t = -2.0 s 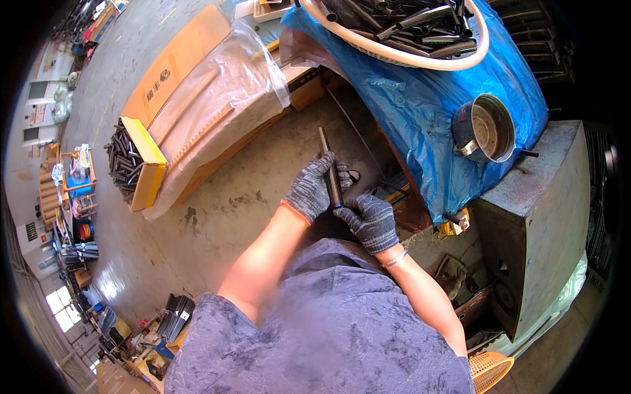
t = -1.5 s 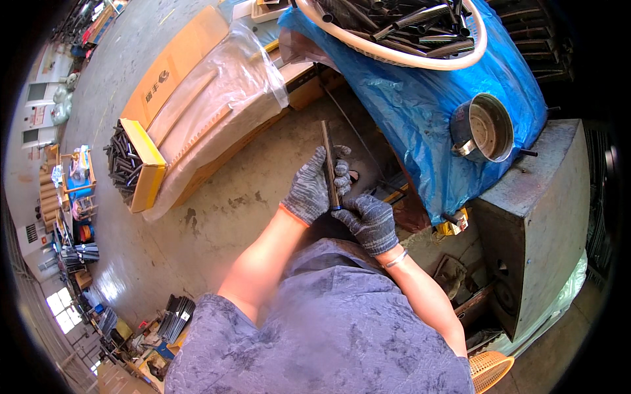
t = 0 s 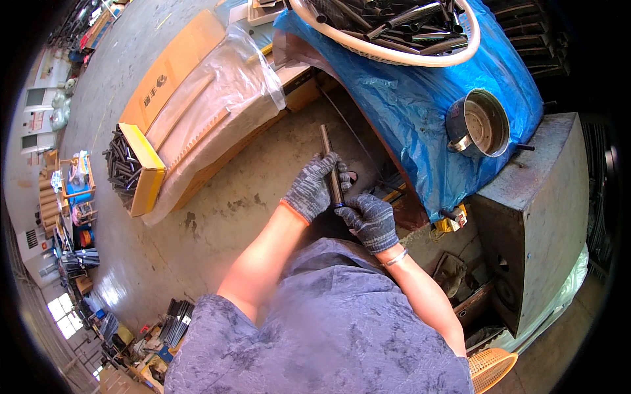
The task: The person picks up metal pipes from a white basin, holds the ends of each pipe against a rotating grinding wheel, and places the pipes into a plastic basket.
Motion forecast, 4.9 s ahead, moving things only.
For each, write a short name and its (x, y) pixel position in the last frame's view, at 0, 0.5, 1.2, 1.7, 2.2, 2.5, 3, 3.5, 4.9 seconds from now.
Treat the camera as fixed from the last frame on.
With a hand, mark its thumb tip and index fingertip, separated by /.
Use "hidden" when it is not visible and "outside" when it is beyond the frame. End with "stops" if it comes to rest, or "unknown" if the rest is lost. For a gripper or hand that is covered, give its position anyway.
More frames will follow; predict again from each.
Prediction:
dark tapered metal pipe: (331, 165) (331, 164) (342, 160) (347, 157) (351, 159) (351, 159) (353, 160) (353, 157) (452, 249)
small blue-edged plug: (339, 207) (341, 205) (351, 202) (357, 199) (360, 202) (360, 202) (362, 203) (363, 202) (438, 113)
left hand: (331, 157)/(334, 159) (336, 154)/(338, 157) (344, 150)/(347, 153) (358, 149)/(353, 150) (361, 149)/(359, 153) (362, 152)/(360, 155) (368, 154)/(362, 154) (375, 154)/(362, 147) (446, 225)/(454, 212)
right hand: (339, 214)/(347, 206) (342, 210)/(345, 206) (351, 205)/(353, 201) (354, 203)/(353, 199) (353, 207)/(357, 198) (353, 207)/(361, 197) (354, 207)/(359, 200) (356, 205)/(358, 199) (443, 276)/(453, 272)

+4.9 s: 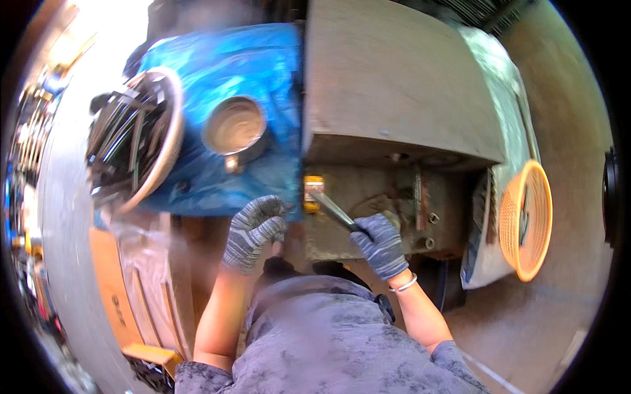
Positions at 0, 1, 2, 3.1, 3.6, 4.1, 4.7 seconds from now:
dark tapered metal pipe: (337, 213) (411, 185) stops
left hand: (283, 222)/(283, 204) (419, 204)/(399, 196) (421, 206)/(403, 200) (413, 206)/(402, 202) (417, 206)/(401, 200) stops
right hand: (358, 235)/(361, 223) (413, 220)/(421, 206) (409, 221)/(416, 209) (408, 222)/(414, 211) stops

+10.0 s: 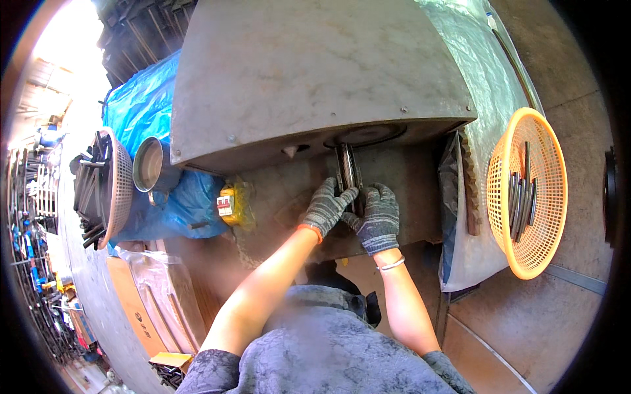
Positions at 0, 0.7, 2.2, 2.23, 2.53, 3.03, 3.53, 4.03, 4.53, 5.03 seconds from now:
dark tapered metal pipe: (347, 173) (309, 187) (372, 163) (372, 162) (370, 161) (370, 164) (360, 197) (288, 207) (169, 258) (138, 285)
small blue-edged plug: hidden hidden hidden hidden hidden hidden hidden (140, 218) (140, 218) (131, 233)
left hand: (358, 190)/(338, 181) (316, 191)/(321, 189) (376, 167)/(382, 168) (375, 166)/(380, 167) (375, 160)/(379, 165) (375, 155)/(379, 162) (359, 181)/(361, 166) (259, 187)/(265, 175) (144, 258)/(149, 244) (141, 285)/(134, 279)
right hand: (346, 215)/(365, 190) (316, 222)/(319, 203) (372, 191)/(379, 174) (372, 190)/(379, 173) (373, 185)/(371, 175) (376, 181)/(370, 179) (360, 226)/(364, 219) (302, 231)/(308, 222) (189, 259)/(184, 250) (158, 207)/(154, 195)

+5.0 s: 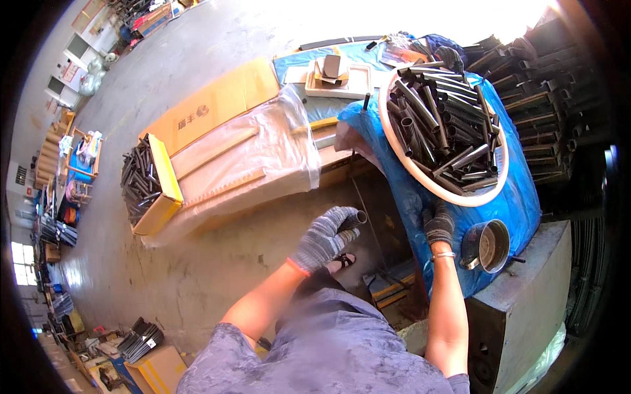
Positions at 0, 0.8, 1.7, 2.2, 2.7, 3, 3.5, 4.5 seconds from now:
dark tapered metal pipe: (350, 223) (408, 235) (436, 262) (435, 269) (428, 275) (427, 275) (422, 274) (428, 272)
small blue-edged plug: (434, 225) (444, 263) (454, 299) (421, 302) (412, 303) stops
left hand: (355, 233)/(357, 215) (413, 252)/(430, 237) (429, 288)/(458, 275) (450, 253)/(452, 257) (443, 262)/(444, 268) (439, 260)/(440, 269) (433, 260)/(432, 265) (437, 255)/(441, 263)
right hand: (423, 208)/(431, 197) (436, 275)/(447, 262) (436, 305)/(452, 292) (406, 305)/(423, 302) (400, 306)/(415, 301) (401, 306)/(417, 299) (399, 306)/(410, 298) (403, 308)/(414, 304)

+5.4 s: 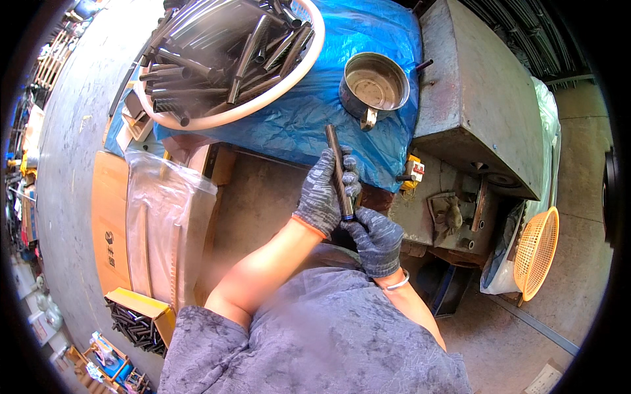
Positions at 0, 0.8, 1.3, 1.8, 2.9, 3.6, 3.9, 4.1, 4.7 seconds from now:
small blue-edged plug: (348, 218) (348, 214) (349, 214) (343, 213) (338, 211) (339, 211) (341, 211) (340, 209) (340, 205)
right hand: (349, 224)/(354, 215) (352, 220)/(356, 211) (351, 220)/(354, 211) (348, 220)/(350, 210) (344, 219)/(348, 206) (345, 218)/(350, 207) (345, 217)/(350, 207) (344, 216)/(349, 206) (343, 210)/(347, 200)

